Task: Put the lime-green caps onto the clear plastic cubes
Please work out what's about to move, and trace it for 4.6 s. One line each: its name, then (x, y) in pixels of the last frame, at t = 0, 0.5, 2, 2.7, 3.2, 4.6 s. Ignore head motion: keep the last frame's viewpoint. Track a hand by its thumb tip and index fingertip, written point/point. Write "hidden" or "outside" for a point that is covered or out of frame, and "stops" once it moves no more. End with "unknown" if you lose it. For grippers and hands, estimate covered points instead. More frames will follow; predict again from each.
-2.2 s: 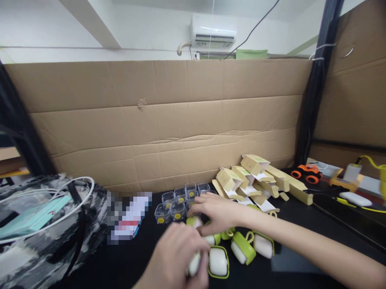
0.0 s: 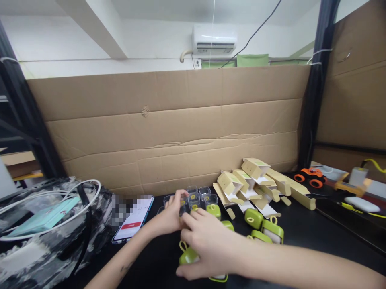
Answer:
lime-green cap with loop: (189, 257) (185, 251) (181, 213) stops
lime-green cap with loop: (218, 277) (218, 277) (218, 277) (218, 277) (218, 277) (210, 224)
clear plastic cube: (182, 208) (179, 212) (182, 225) (182, 224) (184, 224) hidden
left hand: (186, 224)/(189, 199) (177, 221)/(178, 209) (179, 232)/(183, 200) (179, 228)/(180, 189) (181, 226)/(182, 190) (191, 264)/(192, 220)
right hand: (181, 272)/(185, 241) (185, 277)/(183, 243) (177, 221)/(183, 207) (179, 215)/(181, 207) (198, 190)/(196, 184) (219, 245)/(199, 218)

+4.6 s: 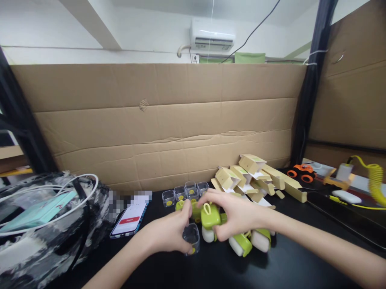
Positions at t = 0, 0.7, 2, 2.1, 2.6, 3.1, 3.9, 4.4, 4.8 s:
lime-green cap with loop: (210, 216) (193, 226) (193, 233) (194, 235) (160, 225) (167, 213) stops
lime-green cap with loop: (209, 234) (209, 234) (209, 234) (209, 234) (209, 234) (209, 232) (206, 200) (199, 231) (199, 235)
clear plastic cube: (191, 238) (195, 243) (194, 248) (195, 248) (158, 237) (168, 223) stops
clear plastic cube: (168, 198) (168, 198) (168, 198) (168, 198) (168, 198) (168, 195) (183, 220) (199, 249) (198, 251)
left hand: (191, 255)/(191, 213) (194, 253)/(195, 213) (195, 255)/(196, 202) (196, 255)/(198, 203) (153, 242)/(163, 222) (175, 197)/(172, 189) (177, 227)/(175, 221) (197, 258)/(201, 212) (196, 260)/(200, 210)
right hand: (219, 236)/(199, 211) (199, 239)/(190, 218) (199, 249)/(189, 232) (198, 254)/(192, 238) (223, 239)/(211, 222) (220, 243)/(206, 226) (205, 214)/(199, 190) (203, 256)/(195, 224) (200, 261)/(194, 230)

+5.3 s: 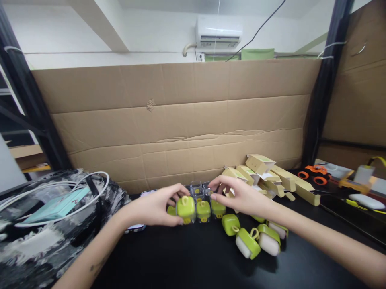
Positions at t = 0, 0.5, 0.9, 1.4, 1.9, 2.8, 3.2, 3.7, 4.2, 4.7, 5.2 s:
lime-green cap with loop: (186, 206) (169, 192) (170, 199) stops
lime-green cap with loop: (231, 224) (231, 224) (231, 224) (231, 224) (231, 225) (217, 246) (214, 249) (213, 258) (185, 187) (183, 190) (184, 194)
clear plastic cube: (187, 218) (169, 201) (169, 206) (169, 206) (169, 206) (169, 206) (169, 206) (169, 206) hidden hidden hidden
clear plastic cube: (186, 191) (186, 191) (184, 180) (208, 250) (209, 259) (214, 267) (214, 268) (214, 274) (187, 197) (184, 198) hidden
clear plastic cube: hidden hidden hidden (200, 198) (200, 198) (200, 198) (200, 198) (200, 198) (200, 198) (199, 193) (198, 187)
left hand: (183, 223)/(190, 200) (169, 200)/(172, 189) (167, 199)/(170, 186) (217, 259)/(198, 214) outside/(207, 239) (214, 279)/(212, 249) (214, 282)/(209, 242) (208, 282)/(202, 230) (189, 196)/(186, 178) (184, 196)/(186, 187) (187, 177)/(184, 169)
right hand: (213, 197)/(209, 190) (182, 189)/(180, 184) (179, 183)/(177, 174) (220, 253)/(208, 229) (230, 230)/(229, 219) (222, 267)/(208, 236) (218, 273)/(202, 237) outside/(205, 249) (208, 195)/(207, 195) (198, 196)/(196, 191) (201, 191)/(201, 188)

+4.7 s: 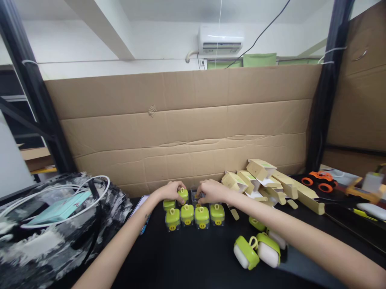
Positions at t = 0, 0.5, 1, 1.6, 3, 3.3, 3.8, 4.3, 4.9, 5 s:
lime-green cap with loop: (245, 252) (245, 252) (238, 245) (230, 237) (220, 265) (219, 273) (177, 243) (169, 238) stops
lime-green cap with loop: (268, 250) (268, 250) (268, 250) (268, 250) (268, 250) (268, 250) (268, 250) (268, 250) (262, 248) (261, 248)
clear plastic cube: (198, 198) (197, 192) (216, 260) (221, 274) (222, 288) outside (178, 257) (169, 250) stops
clear plastic cube: (196, 194) (196, 194) (196, 194) (196, 194) (196, 194) (196, 194) (196, 194) (195, 190) (217, 274) (215, 275)
left hand: (183, 201)/(185, 191) (186, 182)/(184, 174) (216, 283)/(205, 234) outside/(218, 262) outside/(218, 261) outside/(216, 246) (175, 260)/(176, 238) (171, 246)/(171, 221) outside/(212, 264) outside/(211, 259)
right hand: (197, 201)/(195, 196) (199, 196)/(200, 193) (230, 278)/(216, 261) (241, 257)/(222, 225) outside/(217, 257) outside/(218, 273) (195, 190)/(194, 184) (192, 191)/(191, 185) (252, 283)/(226, 259) (256, 260)/(247, 243)

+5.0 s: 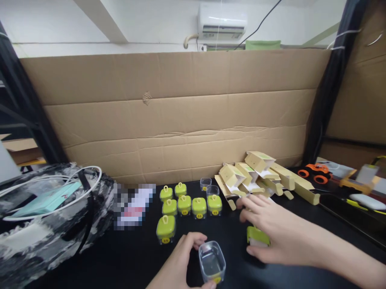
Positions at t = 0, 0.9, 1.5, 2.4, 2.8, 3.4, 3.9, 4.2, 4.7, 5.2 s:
lime-green cap with loop: (258, 237) (222, 251) (218, 258) (216, 262) (200, 236) (184, 219) stops
lime-green cap with loop: (255, 210) (255, 210) (255, 210) (255, 210) (255, 210) (255, 210) (254, 208) (250, 208) (223, 241) (217, 249)
clear plastic cube: (212, 262) (217, 271) (218, 278) (218, 278) (201, 249) (184, 231) stops
clear plastic cube: (206, 185) (206, 185) (206, 185) (206, 185) (206, 186) (211, 227) (217, 252) (216, 258) (220, 265) (219, 269)
left hand: outside/(208, 248) outside/(214, 249) outside/(214, 251) (208, 288)/(218, 245) (193, 253)/(199, 230) (177, 230)/(184, 202) (217, 273)/(212, 232) (214, 288)/(214, 243) outside/(217, 253) outside/(215, 247)
right hand: (253, 248)/(244, 232) (223, 277)/(213, 237) (219, 284)/(211, 248) (218, 251)/(213, 223) (199, 179)/(198, 174) (212, 233)/(217, 237) (248, 208)/(245, 205) (260, 214)/(245, 206) (215, 253)/(219, 231) (233, 269)/(215, 249)

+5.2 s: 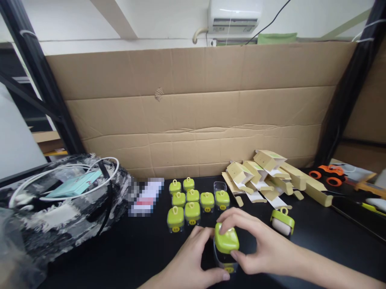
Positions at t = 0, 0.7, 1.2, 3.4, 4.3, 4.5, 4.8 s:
lime-green cap with loop: (226, 238) (226, 248) (223, 218) (201, 181) stops
lime-green cap with loop: (282, 222) (282, 222) (282, 222) (281, 225) (225, 248) (226, 246) (224, 249)
clear plastic cube: (226, 258) (226, 266) (220, 231) (201, 188) stops
clear plastic cube: (220, 186) (220, 186) (220, 186) (221, 252) (224, 265) stops
left hand: (228, 284)/(221, 238) (227, 284)/(219, 232) (227, 287)/(219, 237) (222, 275)/(222, 240) (229, 280)/(223, 242) (230, 283)/(223, 240) (227, 283)/(221, 238)
right hand: (240, 258)/(223, 239) (243, 267)/(224, 248) (229, 230)/(221, 213) (263, 210)/(272, 209) (229, 282)/(216, 241) (232, 270)/(217, 241) (234, 271)/(215, 241)

